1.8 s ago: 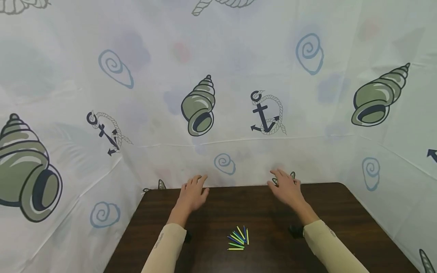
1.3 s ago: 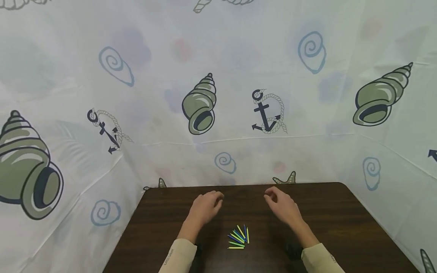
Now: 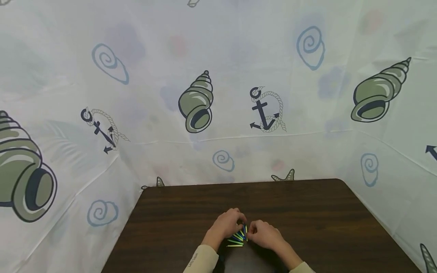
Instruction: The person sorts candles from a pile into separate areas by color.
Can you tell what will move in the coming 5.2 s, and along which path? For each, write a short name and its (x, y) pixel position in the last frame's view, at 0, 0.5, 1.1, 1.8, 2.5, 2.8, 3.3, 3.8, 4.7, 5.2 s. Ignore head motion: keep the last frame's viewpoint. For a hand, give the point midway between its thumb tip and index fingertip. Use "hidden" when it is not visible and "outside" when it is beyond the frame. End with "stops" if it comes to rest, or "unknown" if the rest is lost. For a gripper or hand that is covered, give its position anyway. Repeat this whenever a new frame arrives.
yellow candle: (247, 233) (246, 233) (248, 231) (251, 229) (265, 216) (271, 212) stops
right hand: (243, 235) (242, 237) (244, 236) (250, 234) (264, 221) (270, 216) (271, 215) (270, 214) (246, 222) (240, 230)

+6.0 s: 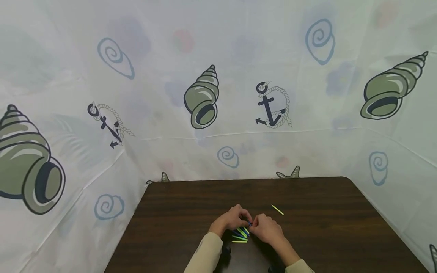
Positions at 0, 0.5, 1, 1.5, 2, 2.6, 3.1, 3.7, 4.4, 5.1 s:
blue candle: (251, 226) (252, 225) (253, 227) (270, 229) (288, 227) (293, 227) (294, 227) stops
right hand: (247, 229) (249, 230) (253, 233) (271, 236) (287, 235) (290, 234) (292, 235) (286, 228) (251, 225) (246, 228)

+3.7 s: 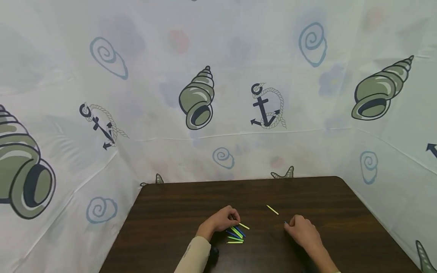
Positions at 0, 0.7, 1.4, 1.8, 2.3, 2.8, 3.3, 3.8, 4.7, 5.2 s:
yellow candle: (244, 226) (244, 225) (245, 225) (244, 225) (244, 225) (245, 225) (246, 225) (251, 221) (268, 209) (272, 207)
right hand: (281, 228) (247, 226) (242, 229) (242, 229) (242, 230) (243, 231) (245, 231) (250, 226) (268, 214) (271, 210)

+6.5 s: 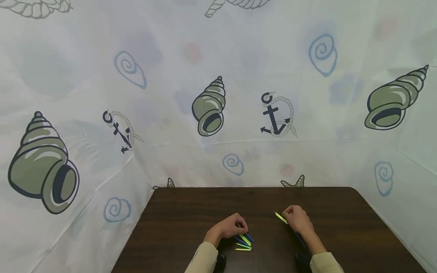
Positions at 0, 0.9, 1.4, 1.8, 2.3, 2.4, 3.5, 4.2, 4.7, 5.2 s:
blue candle: (250, 238) (249, 237) (249, 237) (248, 236) (248, 235) (248, 235) (264, 228) (289, 228) (297, 231) (299, 233)
right hand: (277, 213) (247, 232) (246, 233) (244, 236) (245, 235) (245, 235) (261, 231) (286, 232) (296, 236) (294, 237)

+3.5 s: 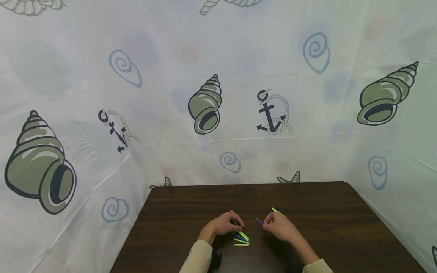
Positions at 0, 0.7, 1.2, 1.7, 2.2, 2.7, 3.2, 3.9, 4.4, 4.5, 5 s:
blue candle: (262, 223) (286, 222) (294, 225) (296, 227) stops
green candle: (244, 235) (244, 233) (245, 232) (245, 230) (245, 229) stops
right hand: (259, 227) (283, 226) (293, 230) (291, 231) (291, 231) (291, 224) (275, 217) (251, 225) (246, 227) stops

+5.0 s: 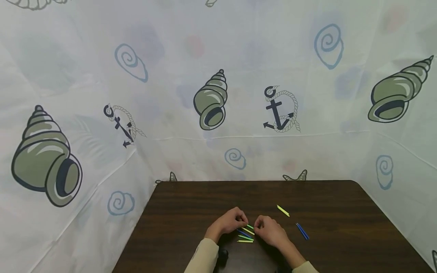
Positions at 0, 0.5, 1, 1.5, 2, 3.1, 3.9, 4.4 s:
green candle: (251, 227) (249, 230) (251, 232) (266, 233) (294, 239) (333, 244) (331, 245) (329, 242)
right hand: (249, 228) (248, 233) (251, 235) (267, 238) (292, 245) (331, 251) (331, 252) (322, 239)

